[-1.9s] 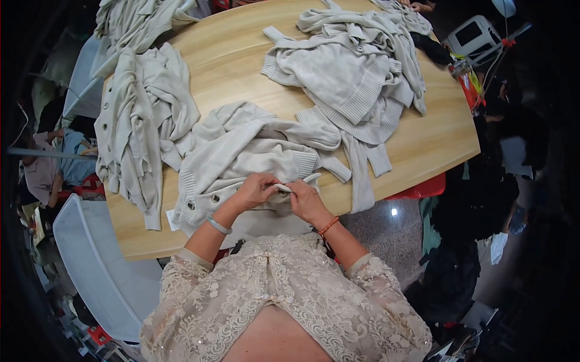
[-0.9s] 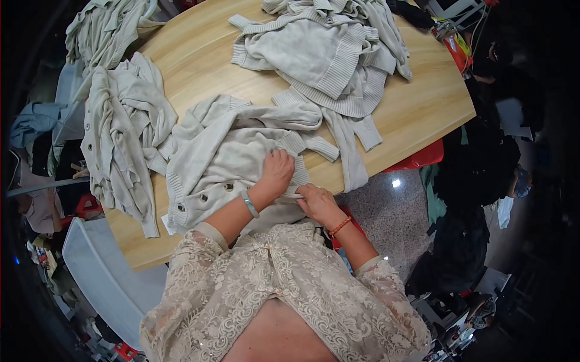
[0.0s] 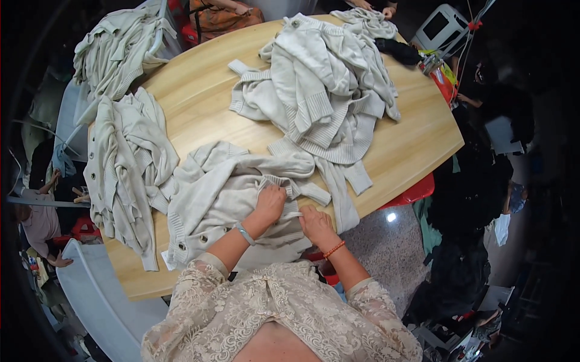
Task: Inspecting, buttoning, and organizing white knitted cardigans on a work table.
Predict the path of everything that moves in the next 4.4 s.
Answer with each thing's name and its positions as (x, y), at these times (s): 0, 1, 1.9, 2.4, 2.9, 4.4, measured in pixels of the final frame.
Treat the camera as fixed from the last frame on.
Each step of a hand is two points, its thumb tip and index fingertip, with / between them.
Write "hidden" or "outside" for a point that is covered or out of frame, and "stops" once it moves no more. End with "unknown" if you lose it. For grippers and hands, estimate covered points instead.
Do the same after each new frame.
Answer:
white knitted button cardigan: (234, 195) (218, 202) (216, 208) (226, 206) (220, 208) (59, 103)
left hand: (281, 198)/(280, 197) (291, 215)/(293, 209) (284, 219)/(282, 212) (204, 248)/(200, 230) (246, 243)/(235, 223) (96, 131)/(103, 121)
right hand: (301, 219)/(304, 214) (295, 216)/(294, 207) (296, 216)/(295, 218) (310, 204)/(309, 199) (283, 220)/(277, 185) (255, 172)/(255, 165)

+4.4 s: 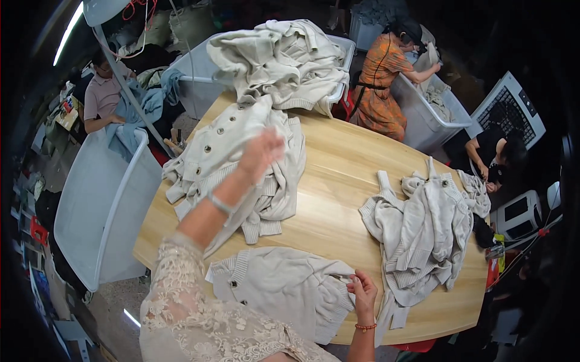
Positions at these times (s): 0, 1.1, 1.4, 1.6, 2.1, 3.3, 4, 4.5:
white knitted button cardigan: (285, 288) (284, 296) (289, 287) (299, 297) (295, 295) (312, 283) (316, 284) (310, 275)
left hand: (269, 135)/(276, 131) outside (301, 361)/(308, 361) (259, 292)/(269, 274) (237, 272)/(242, 254) (266, 275)/(277, 265) (251, 253)/(253, 246) (249, 303)/(251, 289)
right hand: (356, 278)/(356, 271) (313, 332)/(319, 331) (303, 345)/(315, 347) (296, 342)/(306, 343) (302, 335)/(308, 335) (312, 301)/(327, 289) (405, 270)/(410, 261) (357, 267)/(369, 265)

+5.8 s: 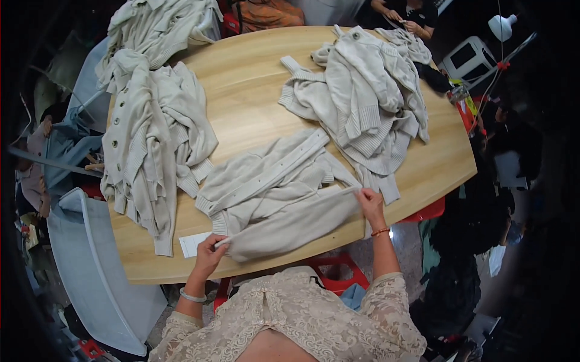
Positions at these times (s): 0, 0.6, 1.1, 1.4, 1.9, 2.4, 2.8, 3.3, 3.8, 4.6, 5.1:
white knitted button cardigan: (276, 195) (276, 189) (275, 190) (276, 189) (279, 190) (279, 185) (273, 192) (268, 193) (268, 192) (282, 186) (285, 182)
left hand: (227, 245)/(227, 239) (212, 213)/(207, 201) (211, 214)/(209, 206) (209, 213)/(208, 206) (206, 215)/(204, 208) (199, 203)/(198, 198) (223, 227)/(214, 214) (232, 236)/(231, 231) (228, 228)/(229, 224) (231, 217)/(231, 218) (232, 222)/(235, 216)
right hand: (358, 191)/(360, 194) (321, 137)/(312, 128) (322, 142)/(314, 133) (327, 148)/(323, 139) (323, 155)/(324, 149) (353, 140)/(352, 132) (324, 189)/(325, 184) (238, 236)/(232, 226) (238, 227)/(239, 223) (237, 230)/(236, 219) (242, 225)/(241, 216)

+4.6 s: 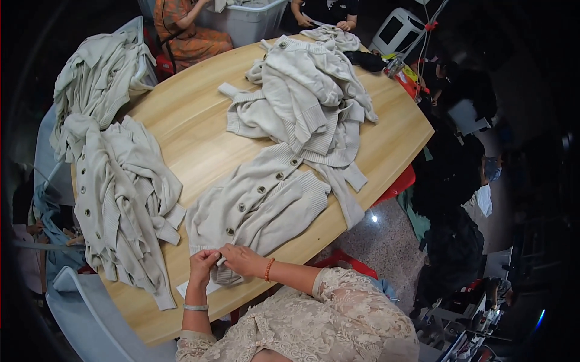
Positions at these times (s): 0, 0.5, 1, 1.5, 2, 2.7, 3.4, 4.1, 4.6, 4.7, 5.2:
white knitted button cardigan: (254, 208) (256, 203) (250, 213) (251, 212) (250, 213) (248, 218) (250, 222) stops
left hand: (217, 252)/(218, 253) (219, 257)/(221, 250) (218, 257)/(221, 255) (232, 238)/(232, 233) (241, 238)/(241, 238) (241, 239)/(241, 241) (231, 255)/(234, 252) (236, 246)/(236, 239) (240, 244)/(240, 245) stops
right hand: (227, 263)/(223, 252) (229, 256)/(226, 248) (235, 261)/(233, 256) (245, 252)/(245, 249) (246, 247)/(245, 243) (248, 251)/(242, 240) (245, 254)/(243, 253) (247, 262)/(246, 258) (245, 257)/(244, 252) (246, 256)/(245, 252) (246, 259)/(245, 247)

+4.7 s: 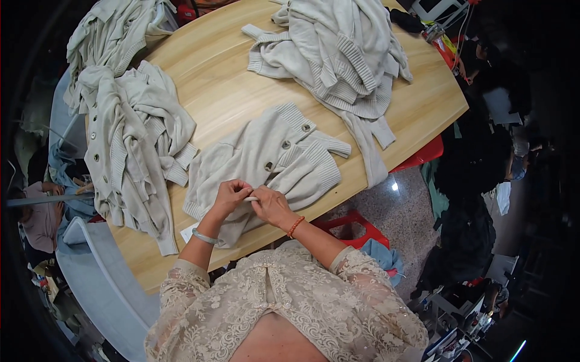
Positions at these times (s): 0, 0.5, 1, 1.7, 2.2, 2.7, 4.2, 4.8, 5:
white knitted button cardigan: (263, 167) (263, 169) (261, 173) (256, 178) (256, 172) (256, 175) (249, 177) stops
left hand: (250, 188)/(250, 190) (250, 193)/(250, 193) (245, 205)/(246, 201) (246, 198)/(246, 190) (260, 188)/(258, 184) (264, 199)/(267, 193) (273, 186)/(271, 186) (267, 193)/(272, 186) (265, 192)/(269, 188)
right hand: (255, 202)/(255, 197) (255, 205)/(256, 192) (259, 207)/(254, 200) (268, 207)/(269, 204) (269, 204)/(270, 197) (271, 203)/(270, 190) (278, 199)/(278, 189) stops

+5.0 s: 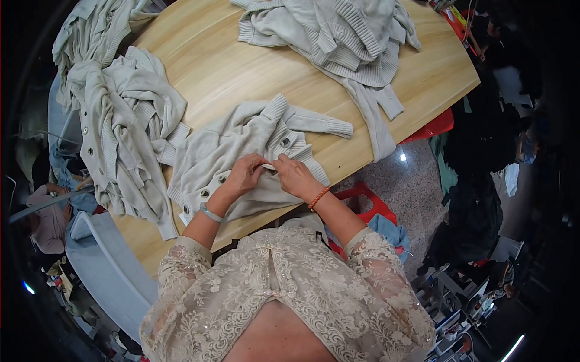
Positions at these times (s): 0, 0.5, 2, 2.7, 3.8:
white knitted button cardigan: (243, 156) (238, 155) (233, 161) (227, 179) (258, 192)
left hand: (262, 169)/(266, 164) (258, 174)/(251, 169) (275, 179)/(279, 171) (250, 187)/(250, 184) (284, 228)/(241, 201)
right hand: (280, 172)/(277, 167) (279, 178)/(283, 174) (286, 182)/(282, 169) (275, 186)/(284, 190) (264, 184)/(247, 162)

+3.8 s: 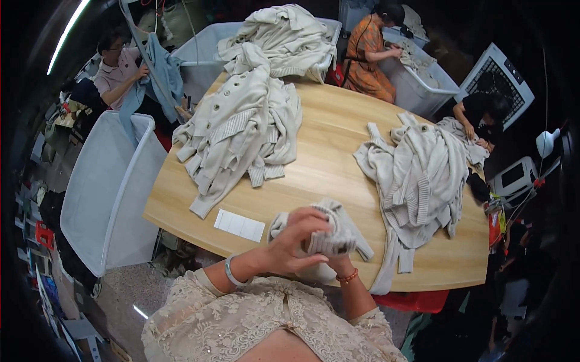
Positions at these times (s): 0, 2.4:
left hand: (319, 262)/(322, 228) (330, 219)/(328, 212)
right hand: (315, 240)/(318, 221) (413, 185)/(438, 172)

